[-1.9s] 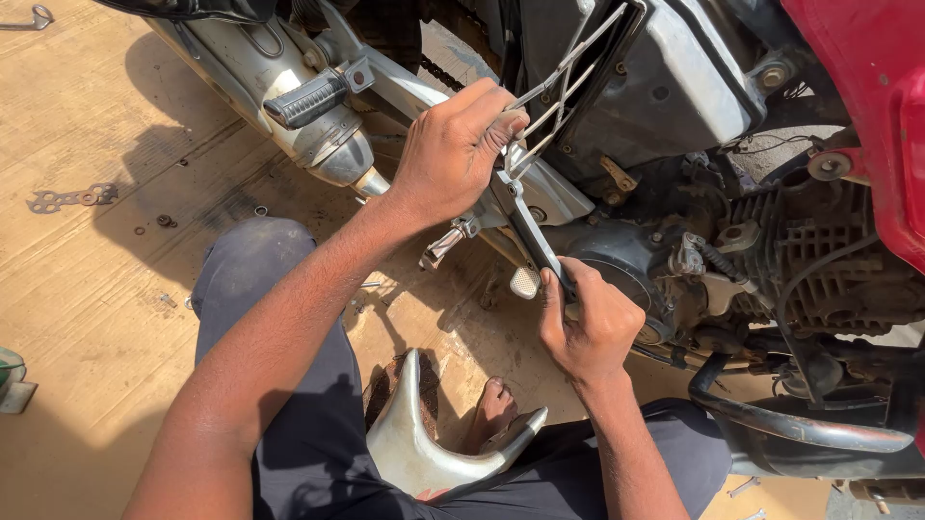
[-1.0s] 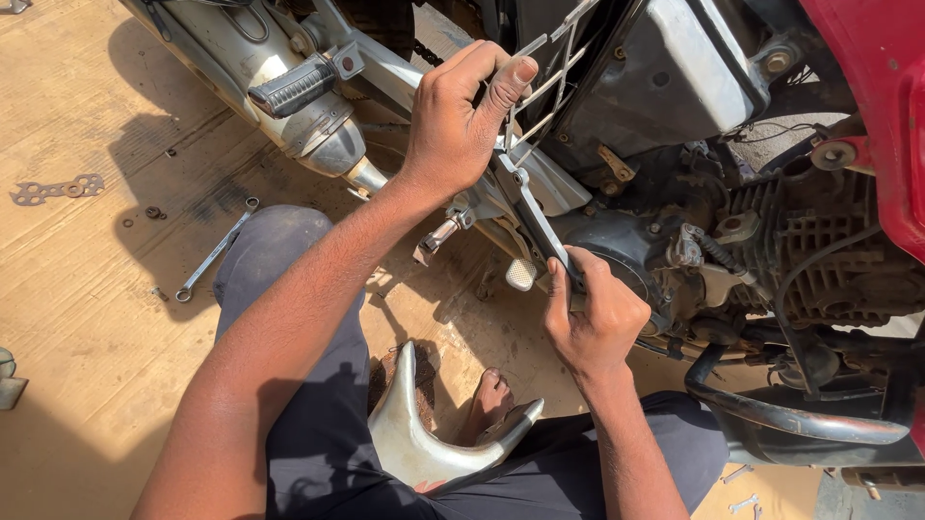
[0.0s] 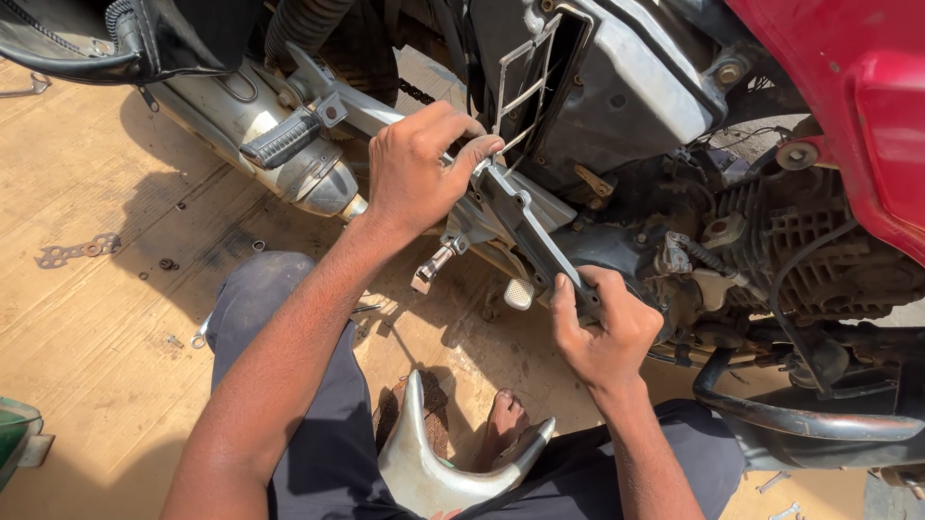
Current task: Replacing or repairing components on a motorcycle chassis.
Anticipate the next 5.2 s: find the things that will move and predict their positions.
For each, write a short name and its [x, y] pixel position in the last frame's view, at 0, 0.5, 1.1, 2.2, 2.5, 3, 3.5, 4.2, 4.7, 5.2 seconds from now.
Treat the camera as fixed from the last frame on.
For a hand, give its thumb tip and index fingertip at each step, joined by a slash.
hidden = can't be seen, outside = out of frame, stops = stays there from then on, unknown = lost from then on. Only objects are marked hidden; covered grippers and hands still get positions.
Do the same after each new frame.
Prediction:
metal air filter grid frame: [523, 90] [521, 95] [526, 102] [536, 102] [535, 107] [540, 95] [549, 84] [547, 91] [550, 88] [544, 95]
gray plastic air box cover: [535, 238] [559, 210] [564, 205] [566, 215] [569, 211] [568, 211] [557, 206] [564, 217] [570, 217] [555, 225]
left hand: [498, 144]/[476, 141] [501, 146]/[474, 155] [503, 158]/[483, 161] [517, 163]/[489, 179] [511, 171]/[484, 184] [518, 161]/[505, 122] [528, 164]/[521, 129] [548, 142]/[507, 142] [546, 129]/[508, 139] [548, 116]/[497, 136]
right hand: [564, 275]/[578, 272] [574, 258]/[586, 249] [574, 251]/[588, 243] [578, 254]/[588, 244] [578, 253]/[590, 243] [579, 258]/[586, 253] [565, 253]/[568, 245] [582, 263]/[594, 243] [587, 268]/[600, 250] [575, 272]/[586, 254]

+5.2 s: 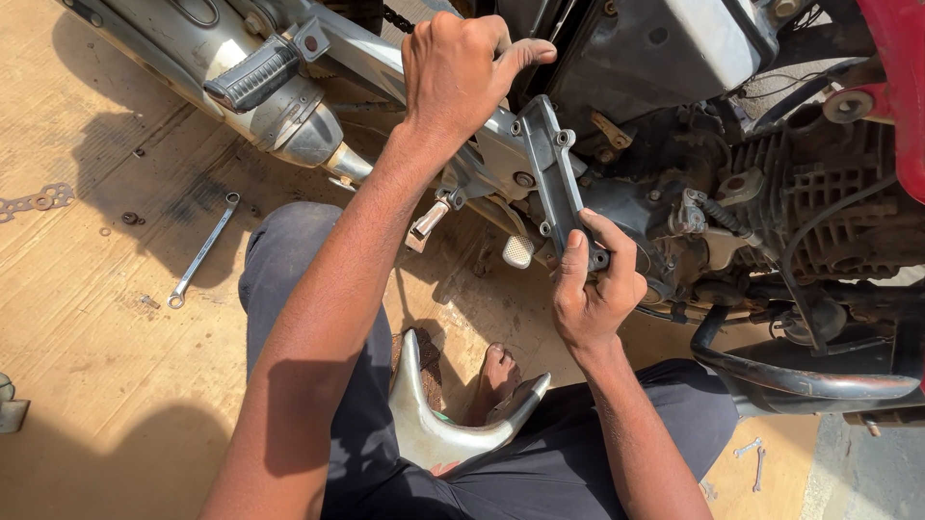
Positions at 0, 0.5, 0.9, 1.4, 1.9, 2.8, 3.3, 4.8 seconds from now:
metal air filter grid frame: [546, 23] [542, 26] [532, 25] [527, 16] [533, 15] hidden hidden hidden
gray plastic air box cover: [556, 181] [561, 186] [569, 190] [577, 195] [570, 192] [554, 154] [543, 151] [531, 123]
left hand: [550, 50]/[490, 74] [551, 39]/[506, 60] [539, 36]/[506, 73] [544, 41]/[506, 72] [510, 72]/[551, 16] [494, 73]/[557, 26] [481, 73]/[554, 20] [492, 88]/[550, 27]
right hand: [577, 235]/[590, 214] [580, 239]/[593, 222] [589, 245]/[602, 227] [592, 244]/[605, 225] [584, 242]/[600, 223] [565, 205]/[584, 181] [535, 211]/[561, 171] [506, 180]/[546, 131]

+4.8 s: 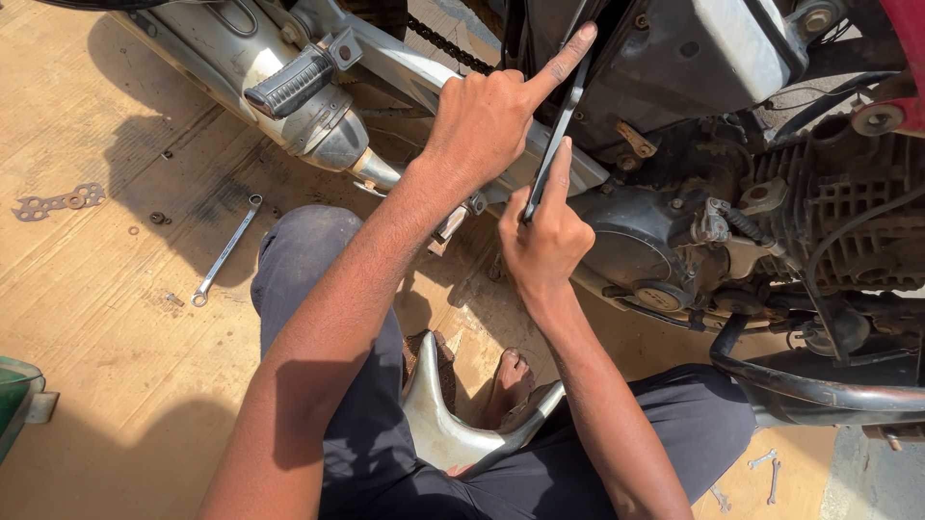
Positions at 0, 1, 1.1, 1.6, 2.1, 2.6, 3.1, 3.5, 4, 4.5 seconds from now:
gray plastic air box cover: [558, 133] [582, 112] [576, 113] [568, 131] [557, 148] [566, 147] [598, 96] [628, 72] [621, 118] [602, 125]
left hand: [518, 96]/[581, 39] [514, 116]/[579, 51] [527, 116]/[586, 48] [528, 144]/[574, 54] [535, 158]/[562, 64] [513, 147]/[566, 61] [548, 137]/[584, 48] [539, 136]/[589, 51] [543, 117]/[595, 47] [523, 144]/[571, 64]
right hand: [531, 188]/[573, 141] [560, 135]/[576, 137] [555, 132]/[574, 130] [542, 168]/[567, 126] [527, 191]/[555, 156] [541, 193]/[570, 154] [561, 156]/[612, 106] [609, 112]/[632, 51] [599, 176]/[628, 130] [590, 180]/[614, 131]

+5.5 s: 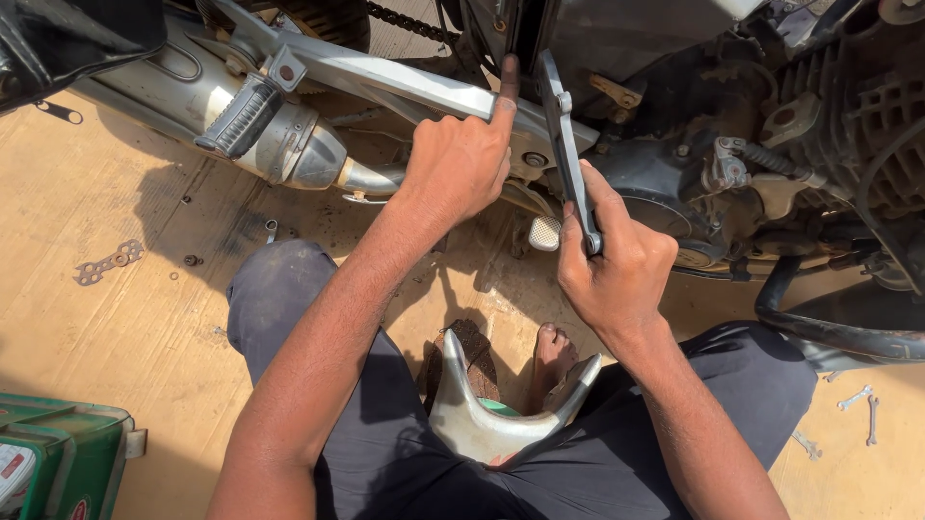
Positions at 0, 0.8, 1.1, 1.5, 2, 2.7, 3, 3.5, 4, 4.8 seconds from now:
gray plastic air box cover: [567, 149] [550, 160] [551, 161] [548, 147] [520, 84] outside outside outside outside outside
left hand: [496, 149]/[503, 57] [492, 146]/[495, 60] [488, 140]/[491, 51] [522, 124]/[512, 126] [526, 103]/[512, 113] [504, 14]/[465, 35] [496, 7]/outside outside outside outside
right hand: [574, 205]/[584, 160] [558, 219]/[565, 169] [560, 222]/[568, 171] [556, 211]/[573, 166] [530, 218]/[585, 141] [496, 250]/[487, 212] [495, 256]/[487, 213] [494, 262]/[480, 224] [490, 269]/[471, 238] [484, 274]/[466, 246]

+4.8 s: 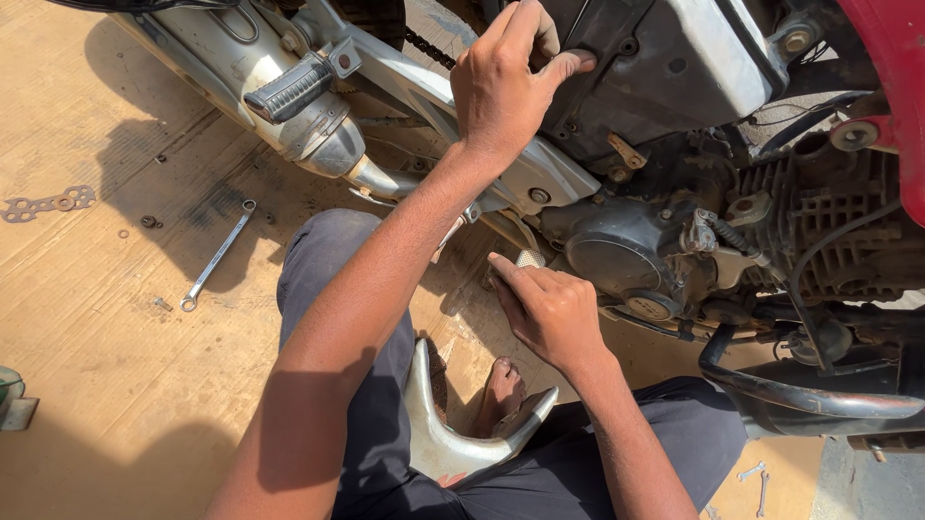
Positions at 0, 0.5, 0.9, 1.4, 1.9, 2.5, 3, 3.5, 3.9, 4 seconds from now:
left hand: [588, 54]/[545, 53] [587, 57]/[533, 67] [584, 54]/[537, 65] [587, 54]/[541, 62] [591, 49]/[540, 66] [599, 49]/[548, 23] [593, 47]/outside [580, 39]/[589, 3] [584, 61]/outside [584, 59]/outside
right hand: [501, 285]/[493, 257] [500, 286]/[494, 257] [500, 290]/[494, 261] [501, 302]/[490, 268] [504, 307]/[490, 267] [505, 312]/[490, 271] [510, 323]/[488, 270] [536, 208]/[578, 162] [525, 171]/[531, 149] [546, 152]/[530, 151]

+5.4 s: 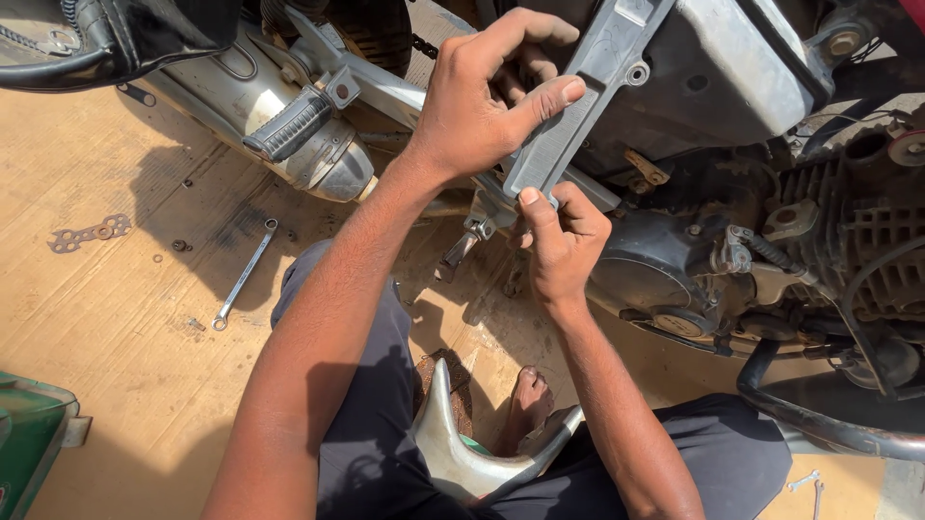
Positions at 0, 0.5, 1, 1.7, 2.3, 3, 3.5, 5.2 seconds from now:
gray plastic air box cover: [593, 87] [531, 116] [594, 222] [602, 59] [595, 79] [620, 61] [628, 64] hidden
left hand: [579, 90]/[570, 38] [527, 111]/outside [545, 257]/[556, 214] [576, 107]/[549, 97] [565, 123]/[542, 70] [587, 99]/[524, 73] [596, 92]/[529, 120] unknown
right hand: [532, 194]/[528, 215] [543, 219]/[567, 246] [653, 176]/[655, 173] [621, 170]/[630, 157] [583, 185]/[588, 169] [535, 209]/[556, 182] [556, 202]/[594, 167] [468, 312]/[462, 296]

